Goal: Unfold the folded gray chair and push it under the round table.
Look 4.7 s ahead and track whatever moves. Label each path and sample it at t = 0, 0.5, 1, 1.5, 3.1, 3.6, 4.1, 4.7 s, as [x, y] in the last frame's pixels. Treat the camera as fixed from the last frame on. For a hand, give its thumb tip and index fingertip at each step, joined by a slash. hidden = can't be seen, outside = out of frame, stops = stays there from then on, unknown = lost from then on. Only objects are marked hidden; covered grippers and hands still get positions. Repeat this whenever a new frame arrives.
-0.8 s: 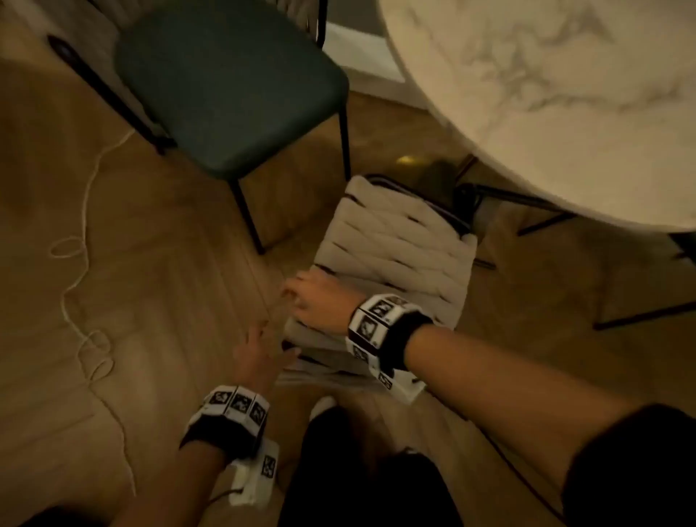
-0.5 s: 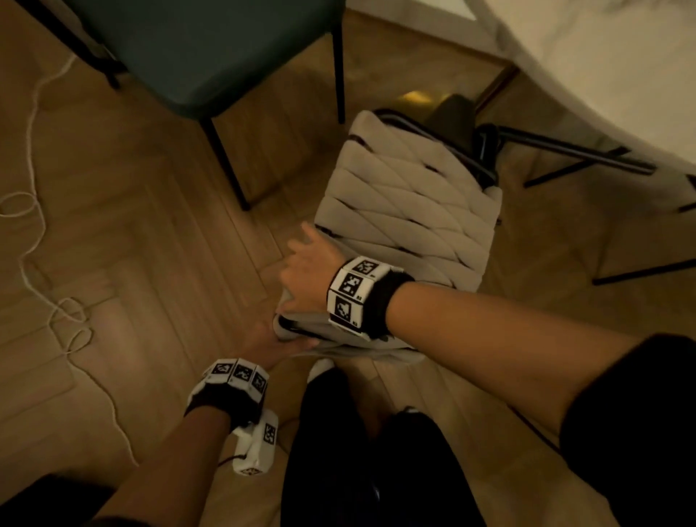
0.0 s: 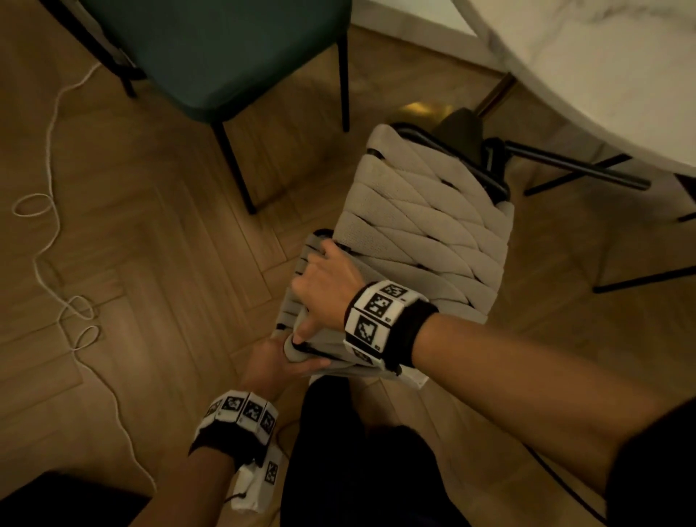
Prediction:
gray woven chair with gray seat: [400, 255] [441, 386] outside [636, 510] [593, 437] [545, 398] [587, 432] outside
left hand: [332, 361]/[312, 347] [312, 491]/[288, 443] outside outside [584, 414]/[542, 389] [498, 389]/[489, 331] [561, 414]/[530, 391] [548, 501]/[539, 464]
right hand: [291, 337]/[309, 292] [257, 494]/[308, 406] outside outside [684, 454]/outside [605, 437]/[658, 409] [667, 475]/[675, 473] outside

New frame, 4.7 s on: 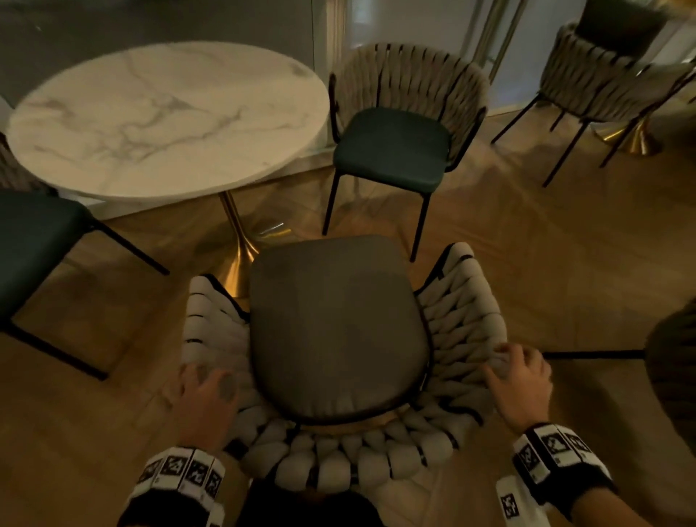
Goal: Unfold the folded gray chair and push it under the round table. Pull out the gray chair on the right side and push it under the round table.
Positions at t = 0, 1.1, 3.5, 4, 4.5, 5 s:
gray woven chair with gray seat: [339, 353] [252, 363] [209, 332] [209, 332] [209, 332] hidden
left hand: [238, 392]/[228, 375] [137, 442]/[121, 425] unknown
right hand: [483, 369]/[497, 354] [379, 391]/[418, 367] unknown

